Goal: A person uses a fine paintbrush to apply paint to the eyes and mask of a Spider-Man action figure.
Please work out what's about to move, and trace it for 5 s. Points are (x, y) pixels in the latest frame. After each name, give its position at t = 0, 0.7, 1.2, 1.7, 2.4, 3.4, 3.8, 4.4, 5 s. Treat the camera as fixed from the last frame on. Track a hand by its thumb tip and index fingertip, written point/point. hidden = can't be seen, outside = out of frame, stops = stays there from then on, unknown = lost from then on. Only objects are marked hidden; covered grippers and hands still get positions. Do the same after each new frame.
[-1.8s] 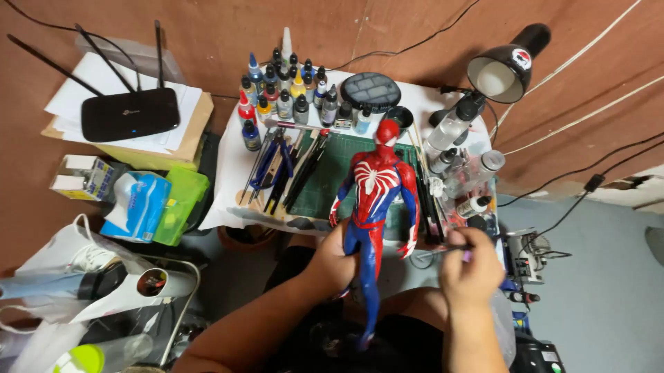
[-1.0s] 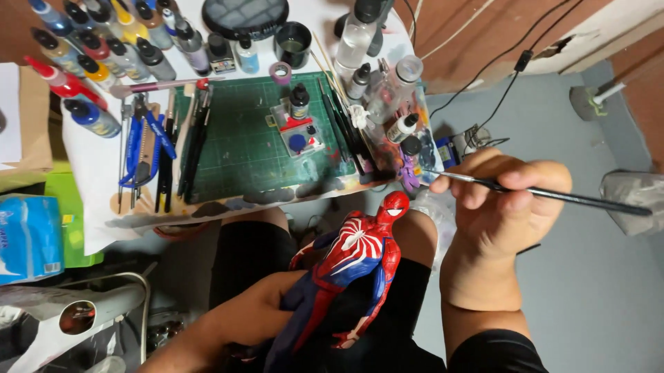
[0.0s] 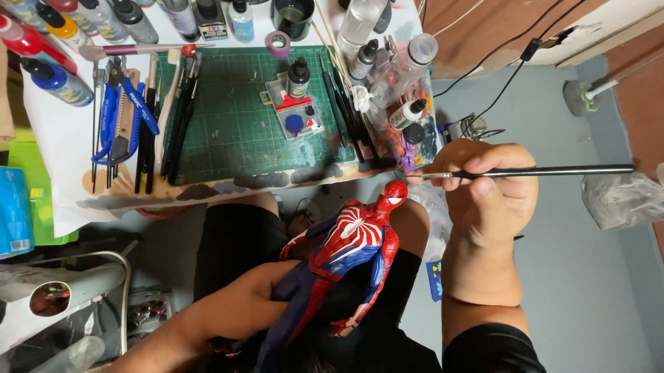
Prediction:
Spider-Man action figure: (327, 263) (330, 263) (329, 259) (326, 254) (327, 247) stops
fine black paintbrush: (524, 172) (525, 191) (517, 193) (519, 188) (501, 174) (495, 178) stops
right hand: (479, 181)/(474, 171) (456, 196)/(451, 190) (446, 197)/(439, 192) (443, 190)/(437, 185) (438, 180)/(438, 171) (427, 182)/(429, 174) stops

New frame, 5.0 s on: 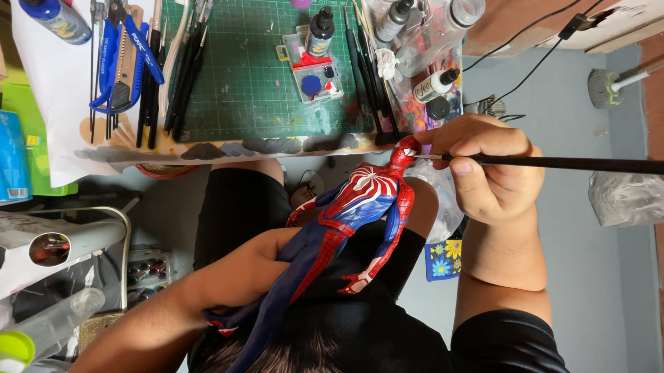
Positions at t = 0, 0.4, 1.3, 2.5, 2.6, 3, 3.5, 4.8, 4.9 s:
Spider-Man action figure: (335, 221) (333, 221) (332, 221) (331, 222) (331, 222) (330, 222) (329, 222) (296, 186) (290, 171)
fine black paintbrush: (545, 163) (542, 163) (544, 162) (547, 163) (546, 164) (546, 164) (544, 163) (558, 156) (555, 170)
left hand: (318, 275)/(328, 269) (317, 275)/(330, 269) (316, 276)/(330, 267) (315, 279)/(328, 269) (314, 277)/(326, 269) (313, 278)/(323, 270) (312, 277)/(324, 270) (290, 231)/(296, 212) (290, 215)/(298, 178)
right hand: (460, 161)/(464, 152) (457, 160)/(459, 153) (459, 160)/(462, 153) (459, 161)/(459, 152) (456, 161)/(458, 152) (454, 160)/(453, 156) (457, 160)/(459, 153) (547, 140)/(544, 135) (535, 153)/(532, 141)

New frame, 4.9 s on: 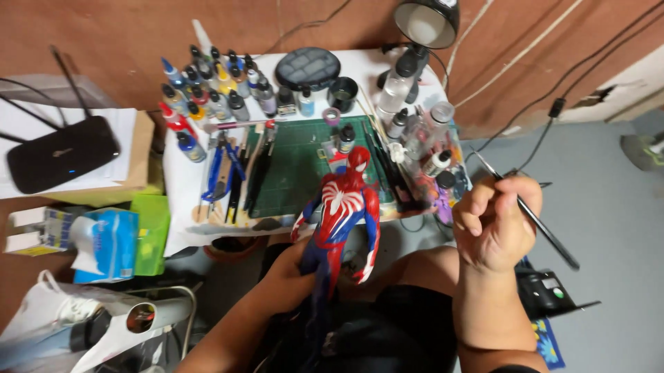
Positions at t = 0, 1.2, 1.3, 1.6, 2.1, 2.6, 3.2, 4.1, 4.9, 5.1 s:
Spider-Man action figure: (331, 234) (338, 207) (344, 208) (347, 204) (294, 204) (291, 213) (302, 222) (345, 274) (367, 322) (365, 329)
fine black paintbrush: (525, 208) (397, 288) (402, 289) (395, 294) (425, 286) (395, 183) (389, 182) (475, 256) (517, 307) (513, 307)
left hand: (332, 269)/(337, 240) (350, 228)/(338, 214) (358, 227)/(347, 213) (371, 246)/(354, 200) (327, 257)/(323, 226) (282, 269)/(310, 242) (274, 267)/(314, 235) (315, 323)/(338, 291) (337, 364)/(358, 345) outside/(354, 355)
right hand: (506, 198)/(501, 190) (369, 264)/(390, 261) (373, 264)/(394, 264) (375, 264)/(395, 264) (419, 268)/(401, 245) (381, 175)/(379, 170) (376, 175)/(374, 171) (443, 247)/(448, 243) (477, 295)/(480, 293) (475, 301)/(479, 294)

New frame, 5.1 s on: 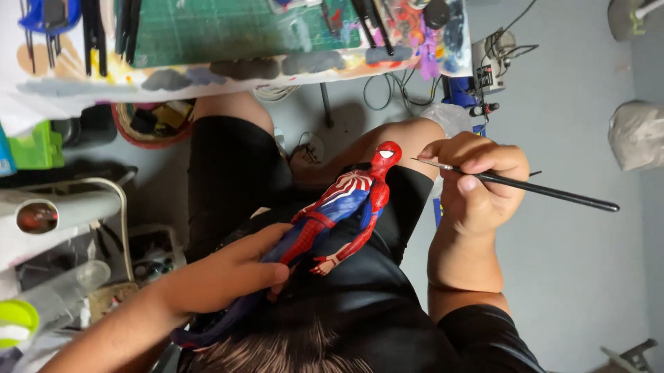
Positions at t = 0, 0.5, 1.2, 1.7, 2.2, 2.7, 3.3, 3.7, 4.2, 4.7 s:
fine black paintbrush: (516, 183) (469, 189) (466, 197) (449, 215) (447, 224) (446, 222) (442, 226) (448, 222) stops
left hand: (285, 273)/(310, 247) (283, 273)/(300, 250) (286, 275)/(303, 247) (292, 277)/(303, 244) (294, 276)/(300, 239) (292, 276)/(302, 234) (291, 278)/(303, 233) (294, 280)/(302, 237) stops
right hand: (467, 178)/(472, 169) (427, 179)/(433, 173) (425, 185)/(428, 180) (417, 194)/(420, 186) (413, 198)/(419, 194) (419, 197)/(419, 191) (408, 198)/(413, 196) (410, 194)/(414, 192) stops

